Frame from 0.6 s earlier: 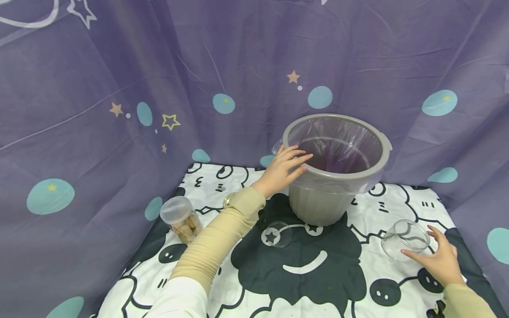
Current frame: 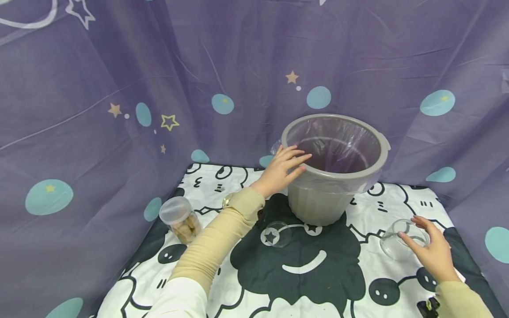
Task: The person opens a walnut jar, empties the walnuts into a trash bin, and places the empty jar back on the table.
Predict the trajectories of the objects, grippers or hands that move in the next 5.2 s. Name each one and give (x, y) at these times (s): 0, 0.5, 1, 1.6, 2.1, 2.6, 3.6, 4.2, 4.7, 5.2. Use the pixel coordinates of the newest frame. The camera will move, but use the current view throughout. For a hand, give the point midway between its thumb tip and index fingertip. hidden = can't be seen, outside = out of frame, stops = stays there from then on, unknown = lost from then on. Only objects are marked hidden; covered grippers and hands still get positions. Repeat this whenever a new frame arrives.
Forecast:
small clear walnut jar: (231, 204) (231, 204) (231, 204) (231, 204) (231, 204) (231, 204) (238, 210) stops
gold metal jar lid: (229, 200) (229, 200) (229, 200) (229, 200) (229, 200) (229, 200) (237, 204) stops
right hand: (401, 224) (376, 226) (355, 234) (334, 241) (329, 241) (322, 236) (298, 235) (282, 234) (276, 233) (269, 232)

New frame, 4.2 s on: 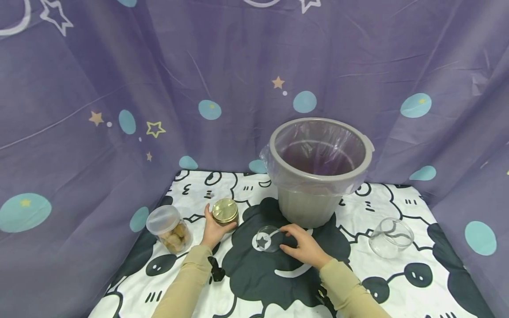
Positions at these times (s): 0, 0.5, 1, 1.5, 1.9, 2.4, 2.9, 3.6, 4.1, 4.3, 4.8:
small clear walnut jar: (226, 216) (226, 215) (227, 218) (243, 221) (253, 226) (259, 233) (264, 233) (268, 237) (270, 237) stops
gold metal jar lid: (225, 209) (225, 209) (227, 212) (245, 214) (258, 221) (267, 227) (272, 229) (276, 232) (278, 232) (279, 233) (282, 233)
left hand: (216, 213) (220, 215) (222, 217) (239, 218) (249, 222) (254, 227) (260, 229) (266, 234) (267, 234) stops
right hand: (273, 239) (267, 238) (260, 237) (258, 225) (254, 222) (257, 224) (259, 225) (263, 229) (266, 230) stops

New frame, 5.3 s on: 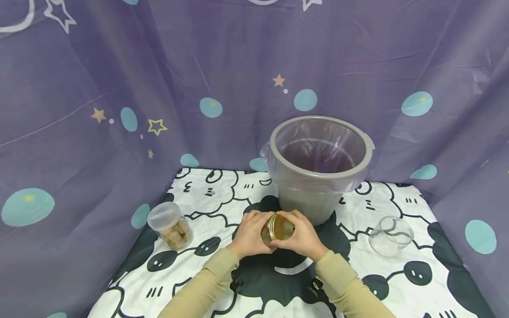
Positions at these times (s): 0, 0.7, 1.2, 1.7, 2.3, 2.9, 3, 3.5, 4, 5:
small clear walnut jar: (270, 231) (270, 239) (270, 239) (272, 237) (271, 234) (274, 235) (275, 237) (273, 237) (273, 239) (275, 241)
gold metal jar lid: (281, 228) (280, 238) (280, 236) (281, 234) (282, 232) (284, 231) (284, 233) (283, 234) (284, 238) (285, 238)
right hand: (268, 229) (269, 239) (270, 241) (271, 229) (273, 235) (272, 225) (273, 227) (273, 233) (272, 239) (275, 233)

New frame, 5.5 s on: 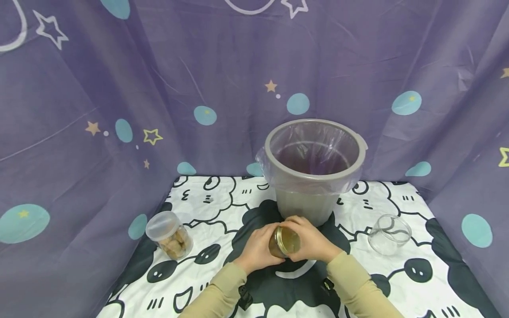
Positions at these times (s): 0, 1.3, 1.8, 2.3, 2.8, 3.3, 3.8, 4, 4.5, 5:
small clear walnut jar: (278, 243) (276, 242) (275, 240) (277, 242) (275, 242) (276, 242) (275, 240) (275, 238) (260, 233) (249, 230)
gold metal jar lid: (288, 240) (288, 238) (287, 238) (288, 239) (287, 240) (288, 239) (297, 236) (304, 233) (319, 239) (324, 245)
left hand: (277, 241) (275, 240) (274, 239) (276, 241) (275, 242) (275, 242) (271, 240) (268, 239) (253, 233) (243, 231)
right hand: (277, 240) (276, 239) (277, 237) (276, 233) (277, 241) (276, 235) (284, 237) (291, 234) (306, 239) (312, 245)

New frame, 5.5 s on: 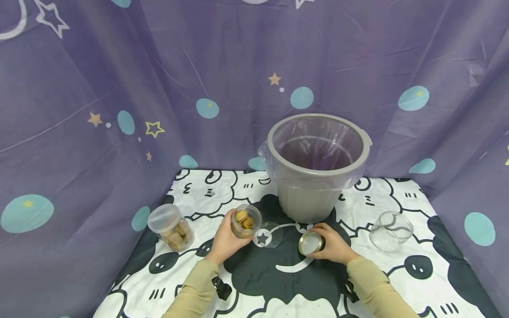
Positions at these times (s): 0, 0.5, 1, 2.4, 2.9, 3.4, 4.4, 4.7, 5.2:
small clear walnut jar: (246, 222) (242, 222) (242, 223) (238, 218) (237, 213) (235, 193) (254, 155) (263, 145) (270, 138)
gold metal jar lid: (311, 244) (302, 246) stops
left hand: (239, 223) (235, 223) (235, 223) (231, 220) (230, 214) (228, 195) (246, 157) (254, 148) (260, 139)
right hand: (302, 243) (293, 246) (295, 251) (345, 174) (329, 168) stops

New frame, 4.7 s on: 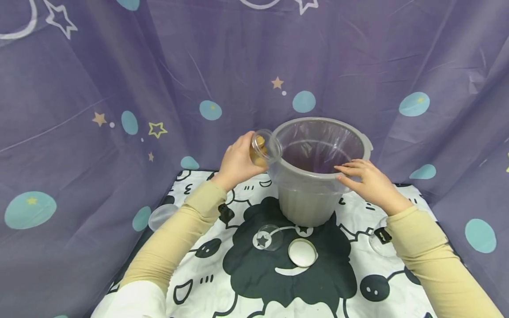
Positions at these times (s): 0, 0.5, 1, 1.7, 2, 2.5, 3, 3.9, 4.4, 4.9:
small clear walnut jar: (265, 148) (271, 140) (274, 139) (277, 141) (278, 142) (278, 141) (278, 139) (284, 137) (279, 138) (270, 137)
left hand: (256, 150) (262, 141) (265, 139) (269, 140) (271, 139) (272, 140) (272, 134) (276, 131) (271, 133) (259, 137)

